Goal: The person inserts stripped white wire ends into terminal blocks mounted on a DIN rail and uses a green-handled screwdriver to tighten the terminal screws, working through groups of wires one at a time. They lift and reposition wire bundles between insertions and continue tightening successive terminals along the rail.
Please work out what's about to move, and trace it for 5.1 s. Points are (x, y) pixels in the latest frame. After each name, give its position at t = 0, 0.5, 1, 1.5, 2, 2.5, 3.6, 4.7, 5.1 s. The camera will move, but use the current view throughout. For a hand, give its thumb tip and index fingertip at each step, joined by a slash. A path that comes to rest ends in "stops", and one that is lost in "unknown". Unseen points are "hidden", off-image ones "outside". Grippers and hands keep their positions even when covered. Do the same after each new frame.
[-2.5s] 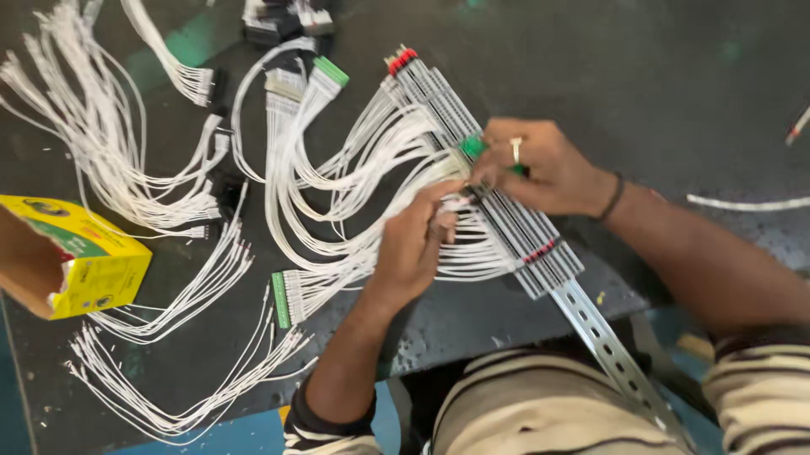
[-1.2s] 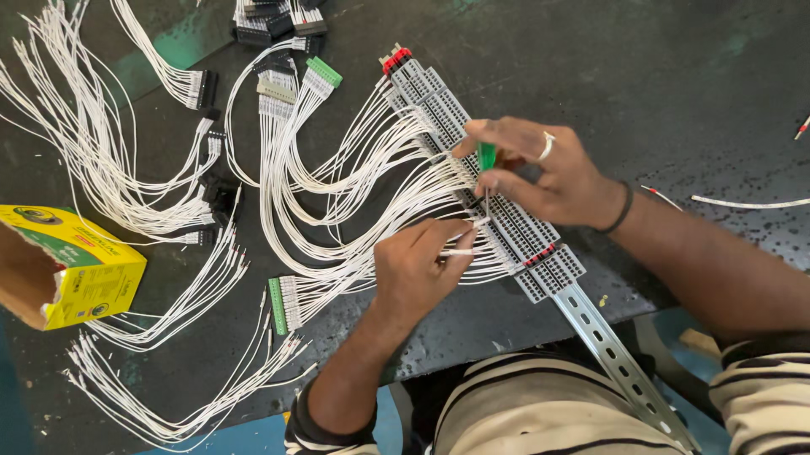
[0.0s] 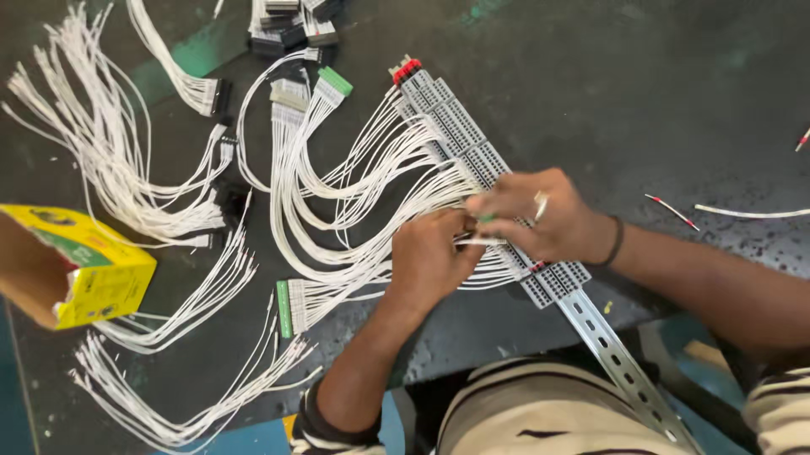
green-handled screwdriver: (487, 222) (543, 157) (511, 188) (506, 192) (499, 167) hidden (512, 191) (498, 206) (499, 204)
left hand: (479, 241)/(473, 227) (479, 232)/(472, 223) (460, 229)/(464, 219) (465, 221)/(460, 212) (469, 226)/(459, 223) (473, 225)/(458, 234) (501, 299)/(448, 237) (510, 303)/(451, 236) (510, 301)/(452, 235)
right hand: (487, 228)/(478, 208) (518, 182)/(519, 170) (503, 216)/(494, 206) (489, 214)/(485, 201) (501, 180)/(499, 117) (480, 223)/(473, 209) (516, 200)/(551, 152) (502, 215)/(512, 172) (501, 217)/(514, 170)

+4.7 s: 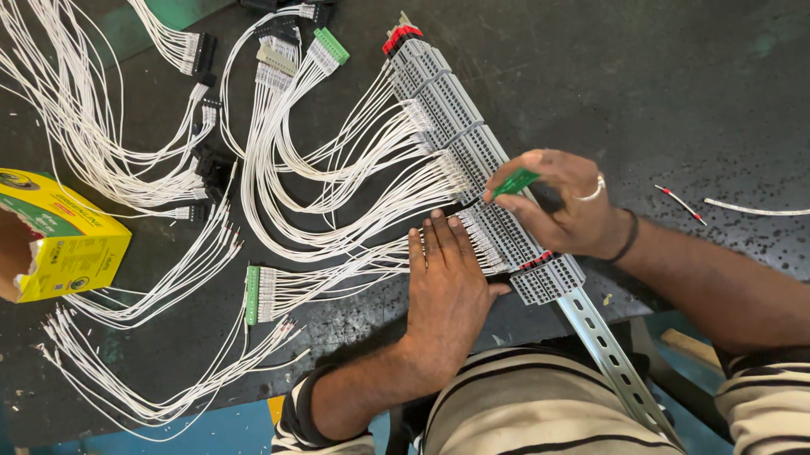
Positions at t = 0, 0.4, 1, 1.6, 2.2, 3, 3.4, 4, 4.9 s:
green-handled screwdriver: (505, 190) (505, 188) (507, 189) (508, 193) (516, 192) (514, 199) (514, 202) (515, 203) (514, 211)
right hand: (507, 200)/(524, 153) (505, 201)/(525, 151) (506, 203)/(523, 152) (506, 209)/(525, 157) (511, 207)/(529, 152) (507, 216)/(526, 160) (507, 219)/(520, 165) (507, 220)/(517, 167) (505, 228)/(509, 177)

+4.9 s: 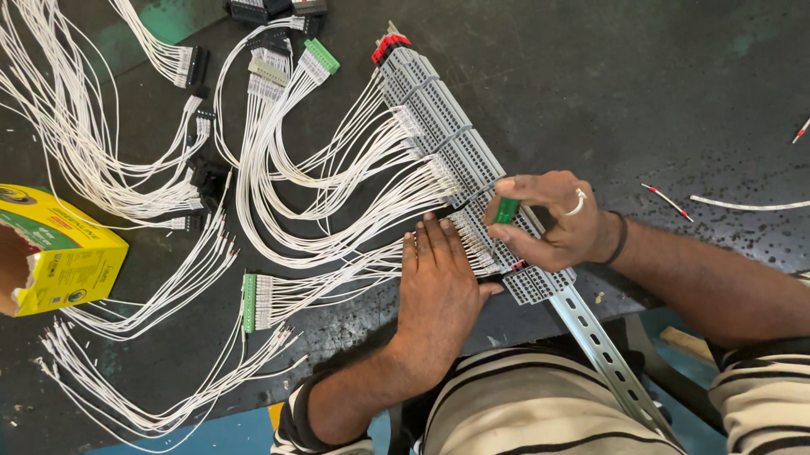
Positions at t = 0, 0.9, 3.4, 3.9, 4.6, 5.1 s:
green-handled screwdriver: (505, 214) (505, 224) (553, 164) stops
white wire harness with wide black connector: hidden hidden hidden hidden (536, 247) (394, 163)
left hand: (500, 291)/(443, 221) (478, 265)/(445, 221) (482, 307)/(476, 266) (498, 290)/(493, 244) (398, 219)/(434, 144) (128, 171)/(149, 119)

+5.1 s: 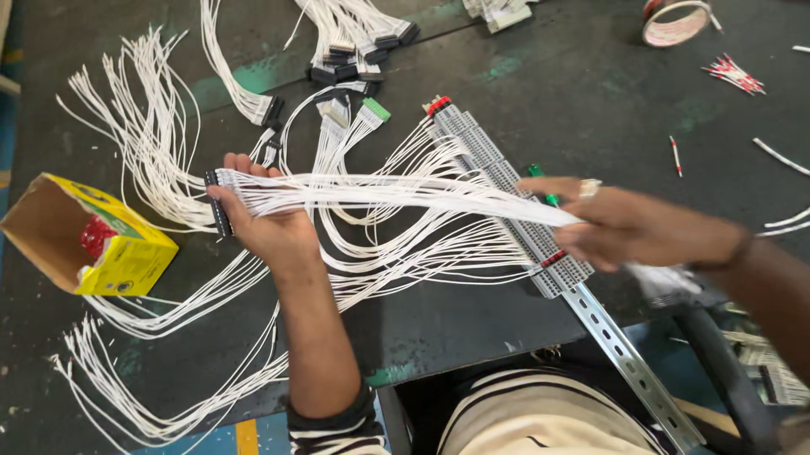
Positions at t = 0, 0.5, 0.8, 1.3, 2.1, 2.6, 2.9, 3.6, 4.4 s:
white wire harness with wide black connector: (424, 196) (491, 203) (483, 279) (477, 337) stops
left hand: (206, 184)/(228, 149) (276, 156)/(281, 138) (327, 178)/(337, 160) (474, 248)/(473, 238) (453, 224)/(458, 211) (459, 227)/(458, 212) (463, 230)/(459, 215) stops
right hand: (563, 241)/(535, 223) (717, 224)/(668, 220) (663, 209)/(624, 234) (483, 207)/(462, 191) (498, 198)/(474, 187) (498, 197)/(472, 189) (495, 200)/(470, 190) (492, 202)/(469, 191) (487, 203)/(464, 190)

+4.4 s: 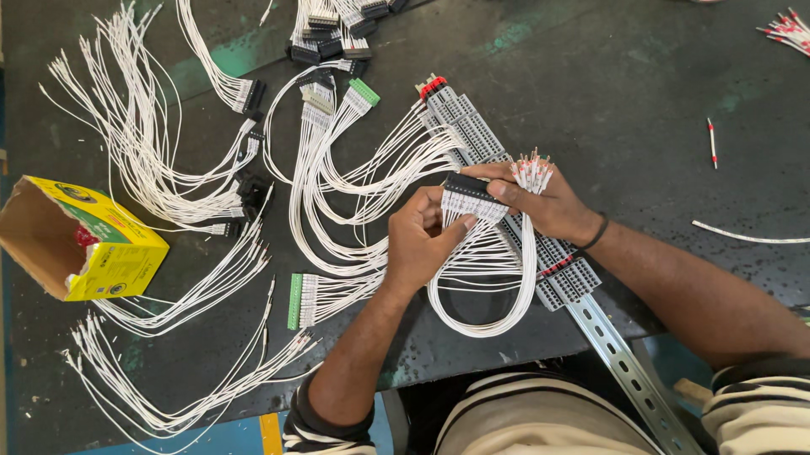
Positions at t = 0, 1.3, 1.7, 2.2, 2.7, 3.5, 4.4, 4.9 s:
green-handled screwdriver: (552, 193) (552, 193) (552, 193) (552, 193) hidden hidden (550, 201) (524, 195)
white wire harness with wide black connector: (478, 329) (472, 303) (367, 255) (366, 256) (341, 247) (352, 252) (346, 258) (350, 262)
left hand: (471, 220)/(459, 198) (432, 211)/(405, 177) (514, 260)/(501, 218) (519, 239)/(502, 217) (477, 212)/(480, 211) (486, 240)/(483, 229) (491, 252)/(478, 245) (497, 252)/(489, 241)
right hand: (492, 188)/(468, 173) (522, 158)/(488, 140) (498, 241)/(464, 184) (572, 258)/(476, 170) (560, 189)/(485, 150) (515, 231)/(513, 218) (540, 188)/(528, 146) (521, 212)/(513, 166)

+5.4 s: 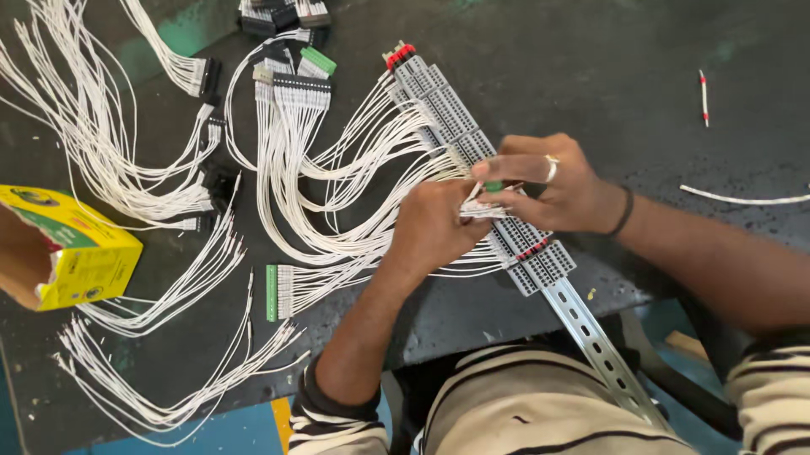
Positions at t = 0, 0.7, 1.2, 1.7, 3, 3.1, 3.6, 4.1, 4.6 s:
green-handled screwdriver: (494, 187) (487, 186) (488, 195) (495, 192) (519, 179) (516, 161) (506, 170) stops
left hand: (489, 218)/(481, 195) (484, 215)/(478, 189) (478, 222)/(473, 200) (487, 223)/(476, 203) (471, 225)/(462, 208) (477, 234)/(467, 215) (480, 247)/(470, 228) (480, 242)/(468, 230) (483, 240)/(472, 222)
right hand: (486, 201)/(475, 169) (485, 205)/(465, 170) (486, 206)/(466, 182) (488, 206)/(478, 174) (502, 208)/(497, 189) (509, 193)/(490, 170) (509, 184)/(498, 123) (510, 187)/(505, 127) (510, 185)/(503, 127)

